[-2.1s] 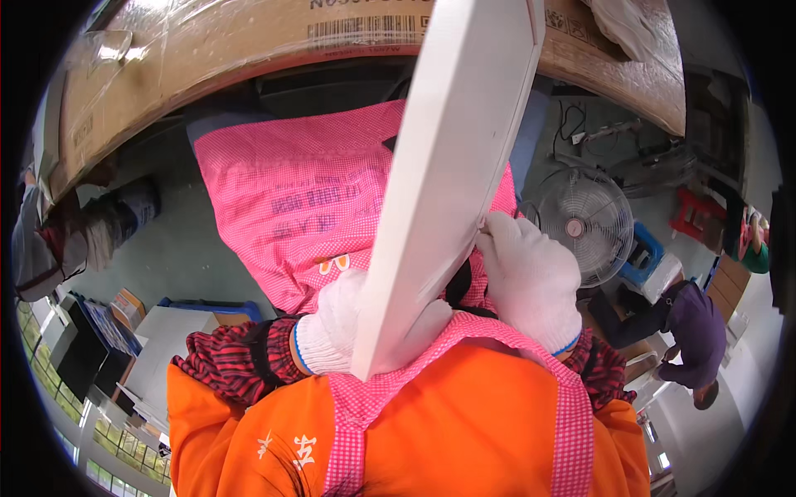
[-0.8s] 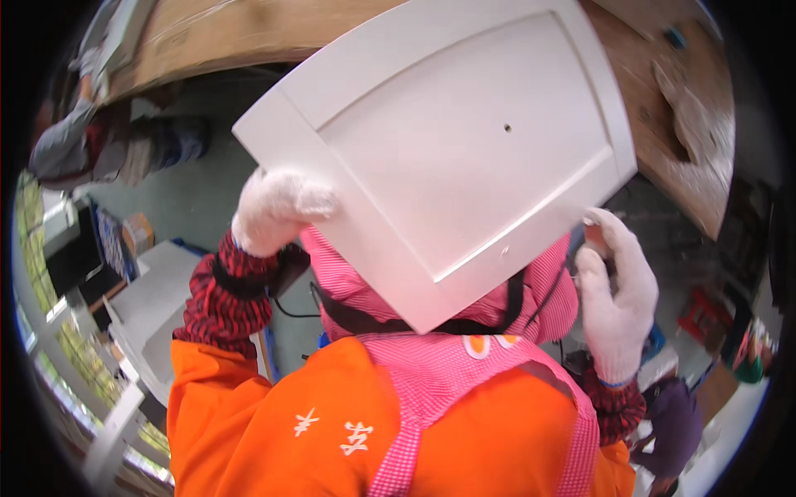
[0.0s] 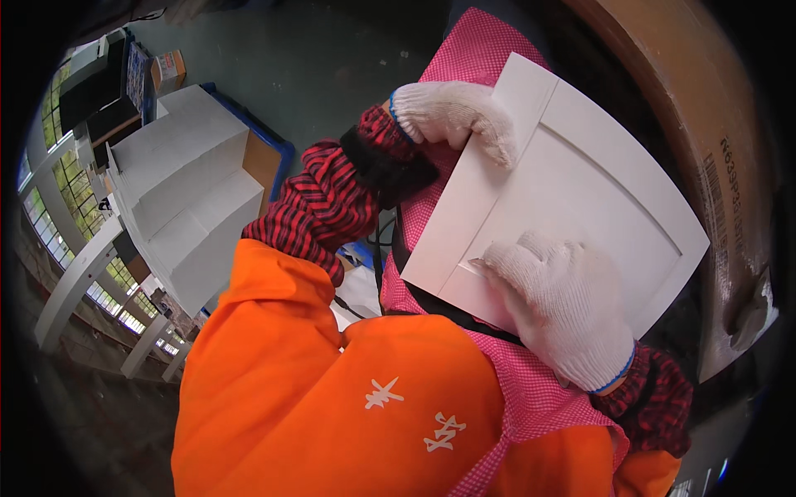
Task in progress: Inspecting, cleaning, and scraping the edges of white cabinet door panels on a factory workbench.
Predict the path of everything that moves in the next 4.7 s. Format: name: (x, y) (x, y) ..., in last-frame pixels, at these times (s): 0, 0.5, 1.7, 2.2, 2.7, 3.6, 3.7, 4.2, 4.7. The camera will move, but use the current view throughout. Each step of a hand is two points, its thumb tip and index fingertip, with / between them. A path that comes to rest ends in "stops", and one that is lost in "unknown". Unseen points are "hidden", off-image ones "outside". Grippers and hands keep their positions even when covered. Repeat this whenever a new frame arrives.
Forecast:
small brownish scraper blade: (474, 263) hidden (473, 262) (471, 263) (504, 283) hidden hidden hidden hidden
left hand: (477, 162)/(504, 158) (489, 164)/(518, 158) (462, 154)/(497, 163) (466, 154)/(513, 164) (476, 157)/(522, 165) (479, 156)/(521, 150) (471, 155)/(512, 146) (473, 154)/(524, 149) (477, 152)/(527, 151)
right hand: (505, 280)/(500, 265) (502, 298)/(484, 269) (508, 294)/(485, 263) (499, 304)/(477, 269) (524, 313)/(509, 285) (519, 281)/(489, 250) (514, 280)/(482, 249) (519, 277)/(486, 248) (527, 265)/(498, 252)

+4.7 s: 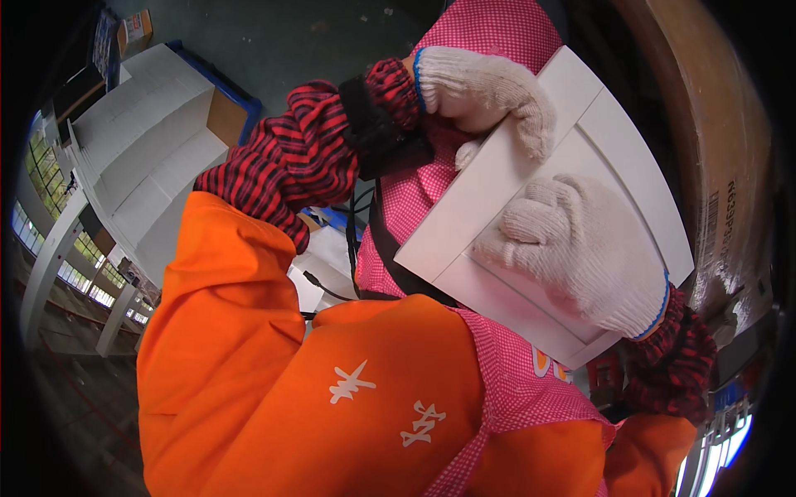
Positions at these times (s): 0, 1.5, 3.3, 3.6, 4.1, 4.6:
white cabinet door panel: (565, 209) (556, 222) (638, 155) (628, 147) (614, 135) (603, 136)
crumpled off-white rag: (718, 320) (718, 320) (718, 320) (720, 305) (722, 240) (747, 309)
left hand: (478, 133)/(533, 141) (445, 165)/(478, 168) (530, 229)/(574, 247) (519, 210)/(564, 225) (515, 221)/(546, 225) (502, 218)/(539, 221)
right hand: (526, 267)/(497, 250) (578, 346)/(581, 338) (743, 287)/(758, 287) (713, 308)/(718, 312) (695, 240)/(709, 239) (737, 307)/(749, 316)

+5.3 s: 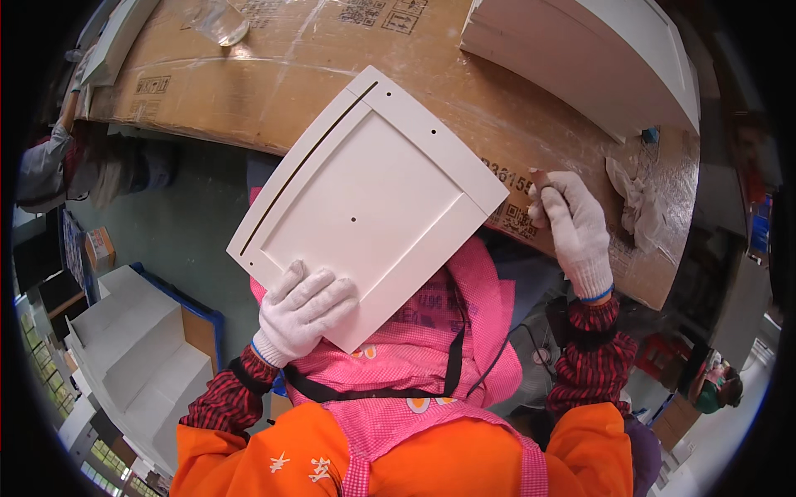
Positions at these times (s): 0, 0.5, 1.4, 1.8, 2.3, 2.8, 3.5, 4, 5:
white cabinet door panel: (354, 219) (350, 218) (349, 219) (349, 218) (350, 218) (350, 216) (346, 221) (340, 215) (328, 110)
small brownish scraper blade: (540, 181) (509, 200) (508, 204) (505, 201) (494, 213) (502, 193) (476, 197) (485, 199) (451, 161)
left hand: (332, 311)/(349, 298) (332, 311)/(348, 299) (329, 311)/(347, 299) (330, 314)/(342, 302) (330, 311)/(345, 300) (330, 309)/(349, 295) (325, 312)/(345, 301) (311, 303)/(331, 296) (230, 137)/(258, 114)
right hand: (547, 192)/(539, 186) (517, 206)/(517, 203) (517, 207)/(518, 205) (513, 205)/(513, 202) (504, 215)/(504, 213) (504, 201)/(504, 197) (491, 200)/(476, 192) (500, 209)/(481, 196) (468, 173)/(450, 153)

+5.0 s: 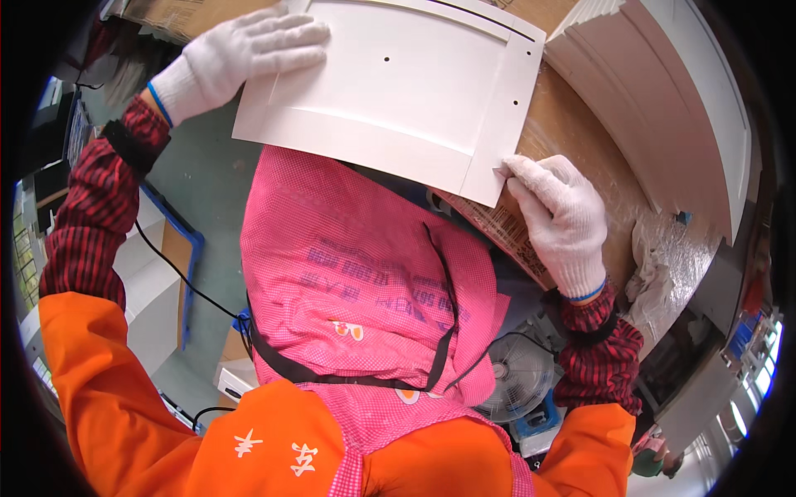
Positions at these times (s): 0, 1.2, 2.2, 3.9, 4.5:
white cabinet door panel: (388, 68) (398, 73) (403, 73) (409, 73) (383, 113)
small brownish scraper blade: (504, 169) (477, 191) (474, 196) (507, 84) (495, 137)
left hand: (273, 64)/(311, 48) (445, 32)/outside (451, 24)/outside (453, 28)/outside (441, 73)/(448, 32)
right hand: (514, 187)/(506, 162) (505, 209)/(480, 181) (502, 205)/(482, 184) (522, 108)/(511, 97) (508, 153)/(498, 136)

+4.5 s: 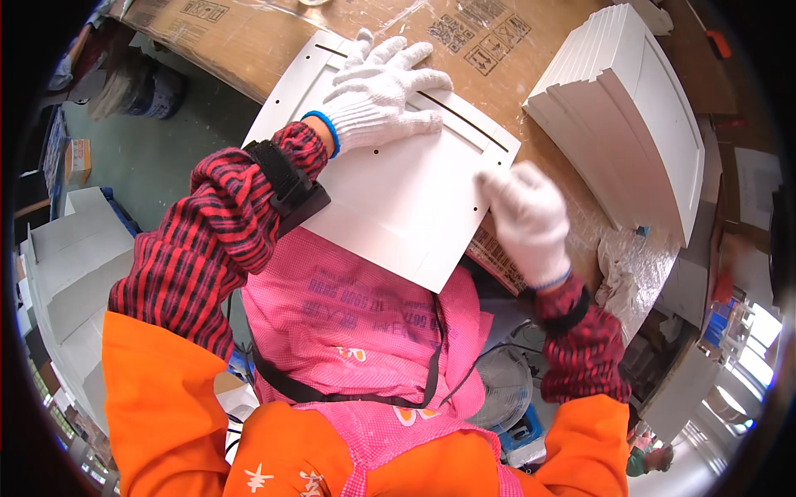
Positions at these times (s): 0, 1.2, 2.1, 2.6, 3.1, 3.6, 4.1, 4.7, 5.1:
small brownish scraper blade: (479, 178) (498, 150) (490, 158) (488, 158) (481, 174) (501, 164) (513, 159) (512, 163) (512, 148)
right hand: (490, 191)/(482, 177) (509, 174)/(498, 156) (504, 179)/(493, 160) (503, 171)/(494, 156) (496, 186)/(488, 173) (508, 180)/(505, 165) (521, 178)/(517, 163) (525, 175)/(521, 159) (521, 159)/(519, 143)

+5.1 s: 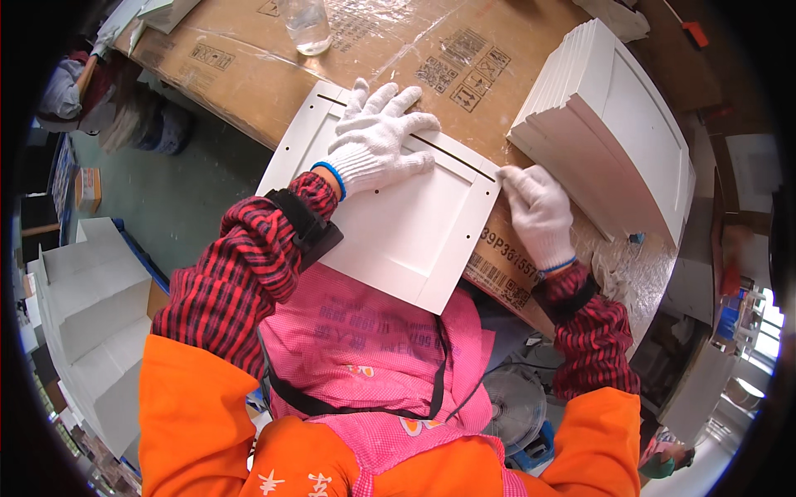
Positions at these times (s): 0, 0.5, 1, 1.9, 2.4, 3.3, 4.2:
small brownish scraper blade: (499, 175) (484, 166) (483, 182) (493, 163) (489, 172) (493, 162) (491, 171)
right hand: (507, 185)/(505, 170) (487, 176)/(485, 168) (492, 191)/(492, 177) (498, 174)/(495, 163) (497, 185)/(491, 172) (496, 169)/(495, 161) (500, 181)/(494, 169)

